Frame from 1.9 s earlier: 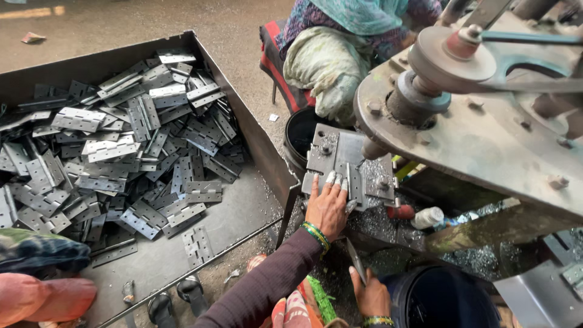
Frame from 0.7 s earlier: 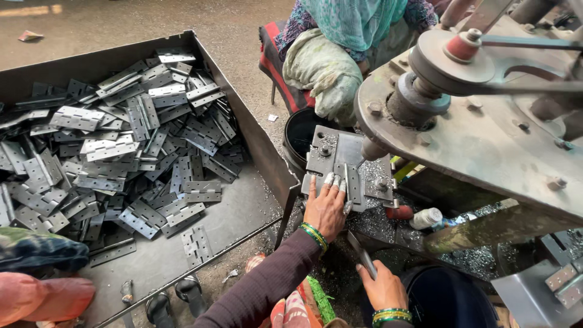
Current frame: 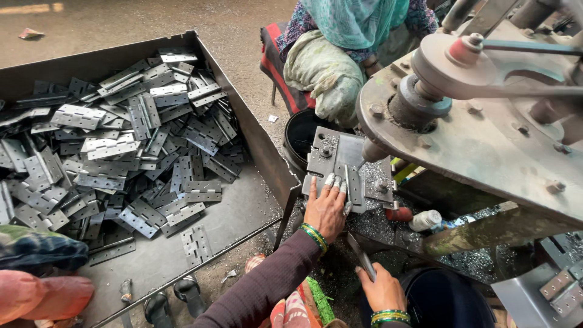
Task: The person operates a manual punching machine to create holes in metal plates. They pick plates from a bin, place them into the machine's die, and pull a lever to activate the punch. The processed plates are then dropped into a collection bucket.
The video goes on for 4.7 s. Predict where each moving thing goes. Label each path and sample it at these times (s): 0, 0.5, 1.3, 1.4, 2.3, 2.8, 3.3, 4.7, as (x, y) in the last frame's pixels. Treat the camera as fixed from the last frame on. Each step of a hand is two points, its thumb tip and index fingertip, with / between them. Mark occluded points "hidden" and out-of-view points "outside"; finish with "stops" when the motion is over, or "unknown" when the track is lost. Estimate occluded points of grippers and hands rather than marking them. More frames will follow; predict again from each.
steel hinge plate: (348, 185) (347, 183) (343, 182) (343, 181) (348, 174) (348, 162) stops
left hand: (342, 210)/(340, 189) (342, 207)/(339, 192) (339, 205)/(338, 188) (335, 206)/(337, 188) (338, 196)/(340, 185) (340, 186)/(341, 172) (337, 187)/(340, 177) (337, 189)/(339, 179)
right hand: (360, 270)/(369, 277) (358, 269)/(365, 280) (357, 272)/(366, 281) (357, 274)/(365, 284) (349, 275)/(359, 285) (351, 275)/(364, 293) (360, 271)/(370, 282) (361, 271)/(369, 280)

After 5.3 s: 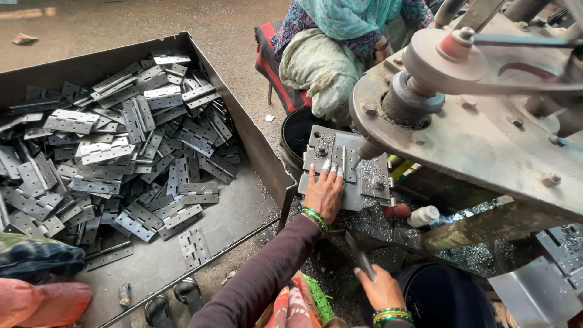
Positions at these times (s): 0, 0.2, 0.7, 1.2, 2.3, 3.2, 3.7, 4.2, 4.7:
steel hinge plate: (343, 163) (344, 163) (344, 164) (345, 163) (346, 161) (346, 153) (348, 172) (346, 189) (348, 178)
left hand: (334, 188)/(336, 178) (337, 190)/(338, 175) (337, 189)/(337, 180) (336, 189)/(339, 179) (335, 189)/(336, 176) (341, 185)/(339, 172) (358, 207)/(342, 179) (329, 207)/(343, 193) (347, 186)/(344, 175)
right hand: (357, 271)/(365, 281) (357, 270)/(366, 278) (358, 269)/(368, 278) (353, 272)/(361, 279) (351, 274)/(360, 290) (350, 275)/(358, 290) (364, 263)/(373, 271) (363, 263)/(372, 271) (359, 268)/(369, 277)

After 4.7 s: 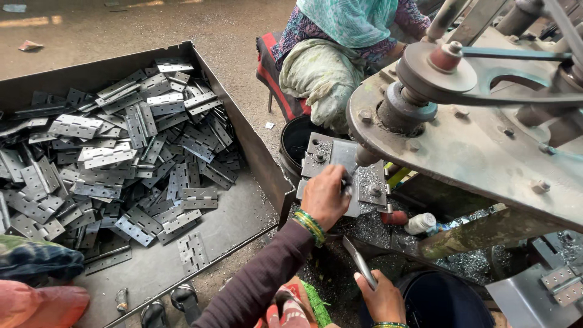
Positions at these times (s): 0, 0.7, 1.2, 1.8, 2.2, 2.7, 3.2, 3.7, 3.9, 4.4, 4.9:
metal machine lever: (361, 262) (359, 262) (354, 267) (354, 269) (359, 260) (354, 267) (354, 268) (359, 262) (352, 270) (356, 266) (359, 261)
left hand: (345, 192)/(342, 182) (343, 214)/(336, 198) (340, 222)/(339, 194) (336, 214)/(337, 195) (336, 214)/(337, 194) (338, 213)/(337, 197) (338, 211)/(338, 192) (343, 217)/(338, 196) (336, 208)/(333, 186) (332, 210)/(333, 195) (334, 205)/(335, 196)
right hand: (357, 275)/(368, 285) (354, 274)/(368, 280) (352, 271)/(361, 280) (352, 273)/(360, 281) (358, 267)/(367, 283) (352, 273)/(358, 283) (349, 275)/(360, 283) (359, 273)/(368, 281) (345, 280)/(356, 287) (354, 279)/(363, 290) (357, 274)/(368, 284)

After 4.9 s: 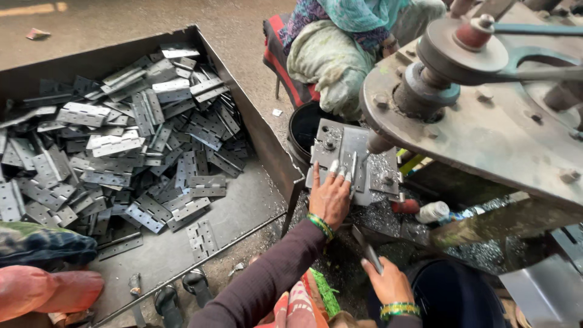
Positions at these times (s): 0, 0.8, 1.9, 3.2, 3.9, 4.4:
steel hinge plate: (353, 171) (353, 157) (354, 155) (354, 156) (355, 148) (354, 148)
metal machine lever: (368, 250) (367, 252) (369, 251) (364, 253) (363, 254) (360, 260)
left hand: (344, 193)/(344, 184) (345, 176)/(345, 164) (347, 182)/(347, 170) (344, 184)/(345, 172) (347, 180)/(347, 165) (347, 183)/(348, 168)
right hand: (365, 262)/(376, 272) (363, 264)/(372, 273) (365, 265)/(375, 276) (360, 267)/(370, 279) (358, 268)/(366, 279) (353, 269)/(363, 282)

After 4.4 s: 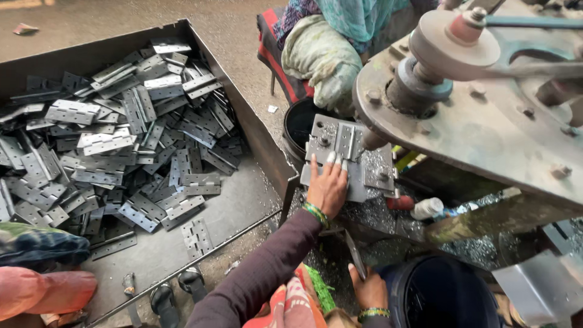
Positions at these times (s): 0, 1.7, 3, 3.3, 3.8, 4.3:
metal machine lever: (356, 255) (377, 238) (377, 241) (375, 240) (375, 241) (370, 246)
steel hinge plate: (183, 211) (190, 208) (190, 207) (191, 206) (195, 214) (210, 211)
left hand: (342, 180)/(343, 164) (195, 213)/(191, 204) (191, 209)/(177, 190) (192, 207)/(176, 190) (200, 217)/(184, 213) (217, 208)/(209, 202)
right hand: (349, 264)/(359, 277) (372, 246)/(380, 251) (373, 253)/(382, 254) (372, 253)/(381, 252) (373, 256)/(383, 254) (368, 262)/(379, 263)

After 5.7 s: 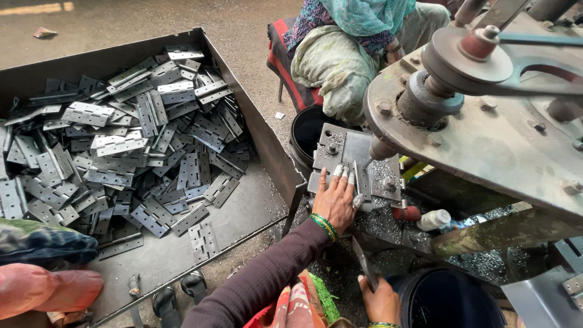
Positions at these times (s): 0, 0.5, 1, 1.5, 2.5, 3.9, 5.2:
left hand: (355, 202)/(347, 181) (353, 211)/(347, 184) (356, 209)/(348, 185) (347, 211)/(348, 187) (348, 211)/(348, 188) (347, 208)/(349, 183) (343, 205)/(344, 182)

